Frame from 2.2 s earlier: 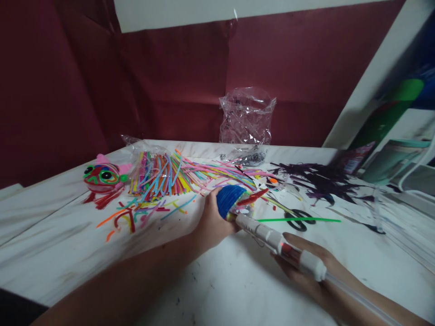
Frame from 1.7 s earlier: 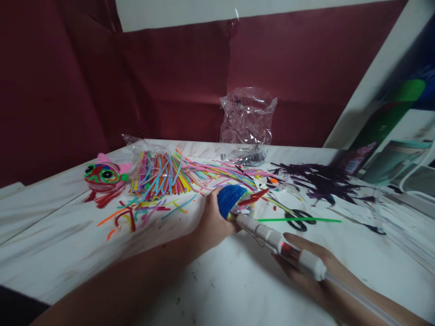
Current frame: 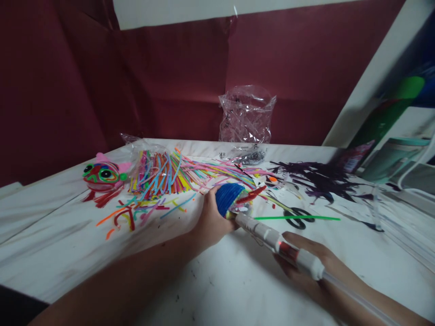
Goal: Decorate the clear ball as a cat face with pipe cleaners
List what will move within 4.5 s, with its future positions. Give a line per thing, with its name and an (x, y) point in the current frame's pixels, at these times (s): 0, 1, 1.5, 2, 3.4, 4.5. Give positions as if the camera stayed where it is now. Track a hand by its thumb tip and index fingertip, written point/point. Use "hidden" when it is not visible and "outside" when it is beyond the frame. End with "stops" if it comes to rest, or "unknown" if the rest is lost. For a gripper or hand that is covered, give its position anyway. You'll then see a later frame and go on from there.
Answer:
white hot glue gun: (279, 244) (278, 244) (287, 240) (287, 241) (277, 244) (278, 244)

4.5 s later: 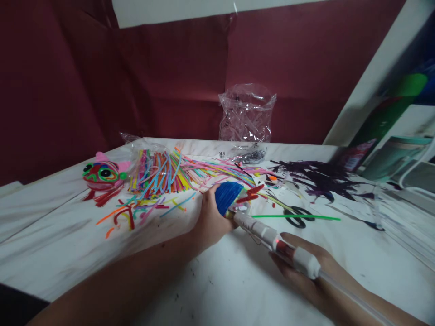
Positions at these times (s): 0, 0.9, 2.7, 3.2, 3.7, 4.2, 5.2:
white hot glue gun: (276, 243) (279, 243) (281, 229) (280, 229) (283, 229) stops
left hand: (239, 219)/(220, 185) (240, 218)/(218, 185) (234, 210)/(213, 184) stops
right hand: (276, 253)/(283, 264) (278, 254)/(286, 266) (281, 242)/(285, 254) (281, 242)/(286, 254) (281, 241)/(286, 253) (279, 242)/(283, 254) (281, 239)/(285, 250)

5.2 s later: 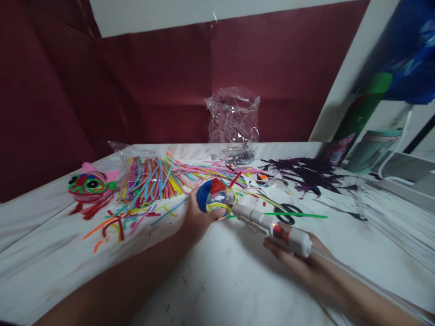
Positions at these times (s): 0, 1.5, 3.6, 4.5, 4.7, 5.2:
clear ball decorated with blue pipe cleaners and red ears: (215, 197) (219, 200) (201, 190) (202, 190) (199, 190) (205, 193)
white hot glue gun: (272, 228) (264, 235) (328, 201) (311, 206) stops
long green pipe cleaner: (282, 214) (282, 214) (282, 214) (273, 216) (267, 221) (260, 171)
left hand: (224, 209)/(203, 187) (228, 219)/(206, 188) (208, 193)/(189, 182) (203, 194)/(187, 181) (198, 192)/(189, 180) (200, 193)/(198, 181)
right hand: (269, 239)/(273, 249) (262, 245)/(271, 258) (313, 186)/(313, 197) (234, 216)/(231, 217) (237, 223)/(240, 229) (251, 180)/(250, 185)

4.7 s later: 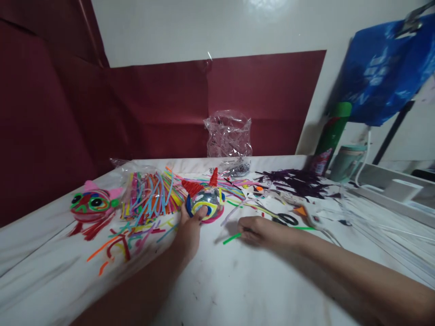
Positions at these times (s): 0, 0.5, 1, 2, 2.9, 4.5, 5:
clear ball decorated with blue pipe cleaners and red ears: (205, 204) (211, 206) (219, 214) (223, 217) (221, 215) hidden hidden
long green pipe cleaner: (271, 229) (266, 191) (254, 218) (248, 224) (234, 217) (234, 212) (234, 213)
left hand: (205, 205)/(194, 194) (207, 206)/(203, 195) (229, 229)/(207, 203) (233, 232)/(210, 203) (218, 214)/(208, 201) unknown
right hand: (242, 234)/(245, 240) (254, 194)/(253, 198) (242, 218)/(240, 223) (240, 224)/(241, 230) (238, 219)/(238, 223) (237, 215)/(240, 217) (236, 213)/(241, 219)

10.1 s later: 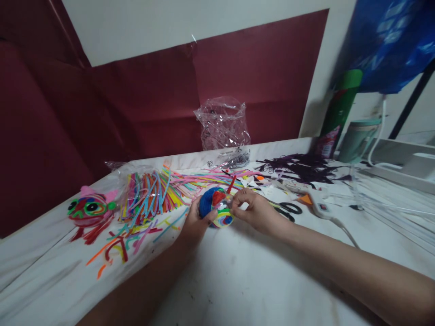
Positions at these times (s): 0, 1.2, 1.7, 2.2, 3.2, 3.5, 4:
long green pipe cleaner: (227, 210) hidden (276, 191) (270, 179) (272, 209) (267, 201) (264, 199)
right hand: (233, 211)/(235, 214) (233, 210)/(232, 218) (237, 200)/(228, 201) (229, 208)/(227, 193) (226, 216)/(221, 201) stops

